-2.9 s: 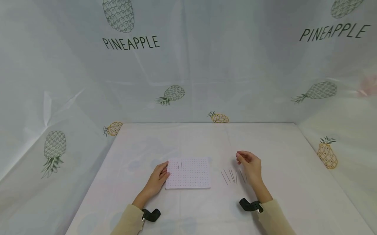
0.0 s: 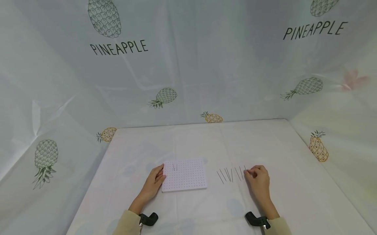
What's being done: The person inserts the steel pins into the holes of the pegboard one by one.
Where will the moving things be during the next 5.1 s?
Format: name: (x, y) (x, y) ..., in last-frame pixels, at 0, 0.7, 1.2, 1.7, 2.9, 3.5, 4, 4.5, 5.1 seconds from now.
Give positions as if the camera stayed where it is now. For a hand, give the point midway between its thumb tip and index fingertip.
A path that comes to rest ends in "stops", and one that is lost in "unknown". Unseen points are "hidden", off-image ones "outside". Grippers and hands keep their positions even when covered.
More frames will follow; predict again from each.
thin steel pin: (246, 170) (246, 171) (246, 165) (246, 163) (237, 159) (224, 156) (218, 157) (204, 159) (193, 162)
right hand: (250, 175) (250, 174) (252, 171) (251, 167) (239, 163) (227, 160) (219, 160) (206, 161) (195, 161)

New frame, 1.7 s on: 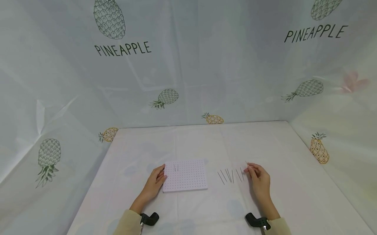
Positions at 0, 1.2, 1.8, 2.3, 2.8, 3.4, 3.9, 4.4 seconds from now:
thin steel pin: (247, 164) (238, 159) (226, 157) (219, 158) (206, 160) (194, 162) (185, 165) (180, 167)
right hand: (252, 169) (240, 163) (228, 161) (220, 161) (207, 162) (196, 162) (187, 164) (181, 167)

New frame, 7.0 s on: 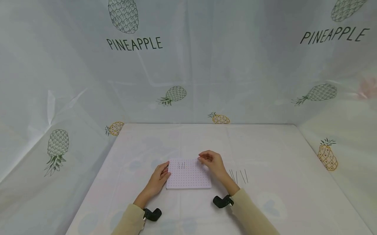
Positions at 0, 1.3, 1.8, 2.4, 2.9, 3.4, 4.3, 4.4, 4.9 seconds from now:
right hand: (200, 160) (223, 157) (236, 159) (247, 165) (250, 169) (251, 171) (251, 175) stops

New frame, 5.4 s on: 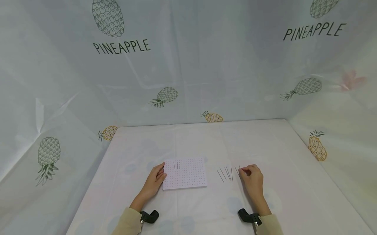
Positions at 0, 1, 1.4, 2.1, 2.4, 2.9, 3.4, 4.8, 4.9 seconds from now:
thin steel pin: (240, 169) (240, 169) (240, 169) (239, 169) (239, 168) (239, 165) (241, 163) (238, 160) (236, 160)
right hand: (244, 173) (244, 174) (244, 174) (244, 171) (244, 171) (245, 170) (246, 167) (240, 164) (238, 163)

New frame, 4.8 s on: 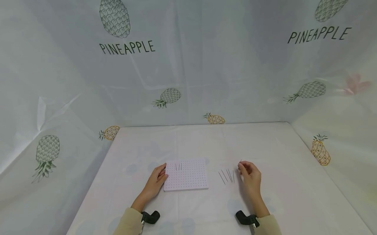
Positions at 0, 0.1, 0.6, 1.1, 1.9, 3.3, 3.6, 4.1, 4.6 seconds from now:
thin steel pin: (240, 163) (239, 162) (230, 160) (219, 161) (195, 165) (184, 165) stops
right hand: (242, 166) (241, 165) (232, 164) (220, 163) (196, 165) (184, 166) stops

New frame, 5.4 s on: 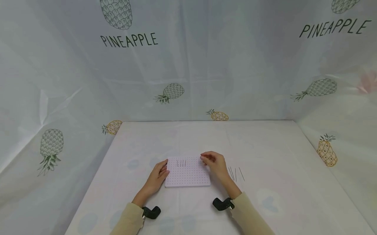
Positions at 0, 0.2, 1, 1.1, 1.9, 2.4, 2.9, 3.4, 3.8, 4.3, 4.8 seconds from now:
right hand: (202, 159) (208, 157) (224, 156) (226, 157) (242, 162) (246, 168) (246, 172) (246, 174) stops

